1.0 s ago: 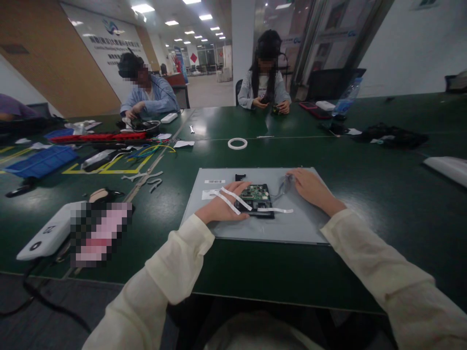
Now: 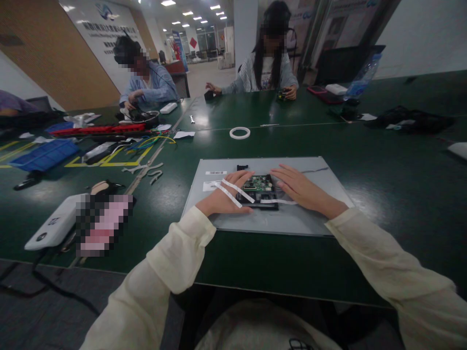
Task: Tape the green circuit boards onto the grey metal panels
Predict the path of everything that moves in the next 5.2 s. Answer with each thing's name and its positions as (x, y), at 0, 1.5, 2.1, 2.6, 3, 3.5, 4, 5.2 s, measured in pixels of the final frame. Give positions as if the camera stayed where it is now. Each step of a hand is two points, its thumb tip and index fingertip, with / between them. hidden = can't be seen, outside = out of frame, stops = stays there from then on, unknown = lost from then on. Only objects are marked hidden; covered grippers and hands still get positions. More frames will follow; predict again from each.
green circuit board in black bracket with cables: (259, 187) (249, 187) (250, 185) (267, 173) (271, 179) (273, 182) (271, 184) (268, 187)
white tape strip: (239, 190) (223, 172) (223, 172) (217, 167) (195, 165) (218, 201) (204, 192) (219, 197)
white tape strip: (228, 193) (216, 179) (216, 179) (211, 175) (188, 172) (207, 204) (192, 196) (208, 198)
white tape strip: (277, 201) (228, 206) (227, 200) (246, 168) (249, 170) (247, 176) stops
left hand: (253, 213)/(254, 173) (232, 178)/(235, 164) (233, 178)/(234, 160) (227, 174)/(228, 158) (210, 173)/(211, 161) (229, 215)/(233, 192) (215, 210)/(222, 189) (227, 211)/(238, 201)
right hand: (279, 185)/(269, 174) (291, 202)/(273, 187) (274, 188)/(264, 180) (284, 194)/(286, 181) (290, 208)/(290, 200) (290, 212)/(290, 209) (291, 215)/(291, 211) (291, 219)/(291, 216)

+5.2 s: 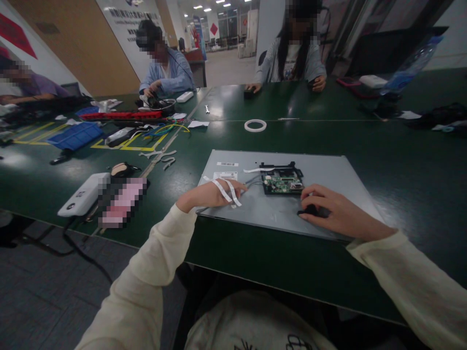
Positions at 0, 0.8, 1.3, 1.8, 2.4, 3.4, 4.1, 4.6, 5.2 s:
green circuit board in black bracket with cables: (282, 182) (283, 182) (290, 179) (291, 182) (291, 183) (293, 182) (285, 182) stops
white tape strip: (230, 187) (224, 174) (270, 172) (276, 184) (279, 186) (307, 195) (309, 201) (307, 202) (303, 202)
white tape strip: (219, 187) (213, 177) (257, 174) (264, 186) (267, 190) (265, 194) (279, 212) (279, 213) (276, 208)
left hand: (236, 202)/(249, 193) (238, 185)/(248, 172) (278, 178)/(289, 168) (284, 189)/(288, 174) (285, 187)/(292, 171) (281, 185)/(291, 174) (296, 211)/(306, 204) (296, 212)/(301, 208) (292, 209)/(289, 207)
right hand: (304, 217)/(304, 214) (303, 218)/(303, 214) (304, 217)/(305, 215) (301, 218)/(304, 217) (305, 194)/(298, 195) (324, 187)/(334, 204) (315, 199)/(325, 209) (317, 200)/(329, 205) (309, 206)/(305, 209)

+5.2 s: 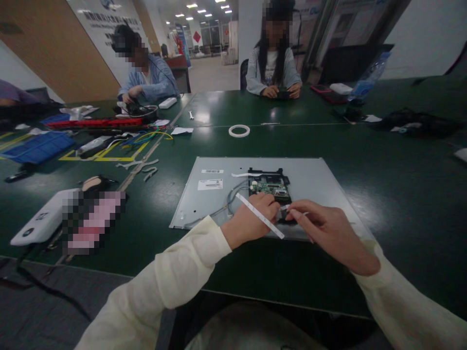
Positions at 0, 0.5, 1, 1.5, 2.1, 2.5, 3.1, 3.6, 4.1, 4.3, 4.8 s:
white tape strip: (260, 216) (256, 210) (282, 170) (286, 177) (280, 175) (281, 175) (282, 176) (275, 173) stops
white tape strip: (246, 175) (246, 175) (246, 175) (246, 175) (246, 175) (246, 175) (246, 175) (254, 174) stops
left hand: (276, 215)/(274, 213) (270, 200)/(269, 201) (253, 172)/(259, 166) (277, 177)/(280, 170) (277, 178)/(278, 173) (277, 180)/(278, 172) (272, 173)/(274, 161) (246, 175)/(244, 175) (244, 171)/(245, 172) (245, 165)/(247, 164) (249, 169)/(249, 166)
right hand: (291, 213)/(288, 215) (280, 227)/(284, 247) (290, 176)/(288, 183) (290, 182)/(290, 190) (291, 186)/(294, 195) (290, 188)/(300, 196) (296, 190)/(303, 199) (287, 190)/(284, 184) (277, 204)/(271, 189) (277, 204)/(270, 189) (278, 200)/(271, 189)

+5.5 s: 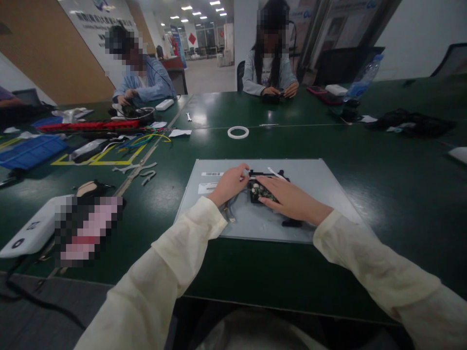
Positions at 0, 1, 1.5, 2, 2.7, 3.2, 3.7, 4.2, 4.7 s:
grey metal panel: (263, 199) (263, 199) (263, 199) (263, 199) (263, 199) (263, 199) (263, 199) (270, 200) (292, 193)
white tape strip: (253, 178) (246, 180) (247, 181) (247, 180) (247, 179) (246, 180) (246, 180) (246, 179) (260, 168)
left hand: (247, 177)/(251, 171) (229, 180)/(233, 173) (229, 181)/(231, 173) (229, 181)/(231, 174) (229, 181)/(230, 177) (229, 181)/(230, 176) (229, 182)/(230, 176) (229, 181)/(231, 171) (224, 175)/(228, 167)
right hand: (260, 201)/(255, 179) (262, 210)/(252, 194) (247, 247)/(231, 228) (284, 186)/(273, 172) (293, 183)/(281, 179) (295, 185)/(281, 179) (270, 218)/(257, 197) (255, 241)/(239, 225) (264, 215)/(253, 199)

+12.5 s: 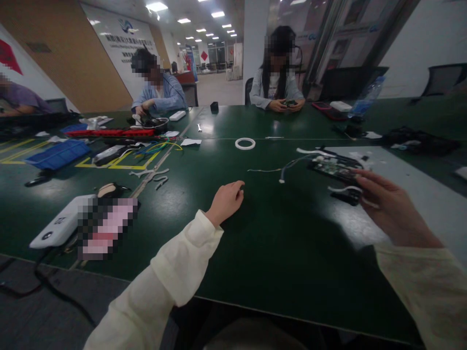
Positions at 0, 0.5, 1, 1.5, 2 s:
white tape strip: hidden (286, 173) (286, 176) (283, 180) (284, 185)
left hand: (243, 192)/(246, 186) (238, 186)/(239, 189) (235, 199)/(239, 194) (229, 191)/(230, 189) (234, 191)/(237, 186)

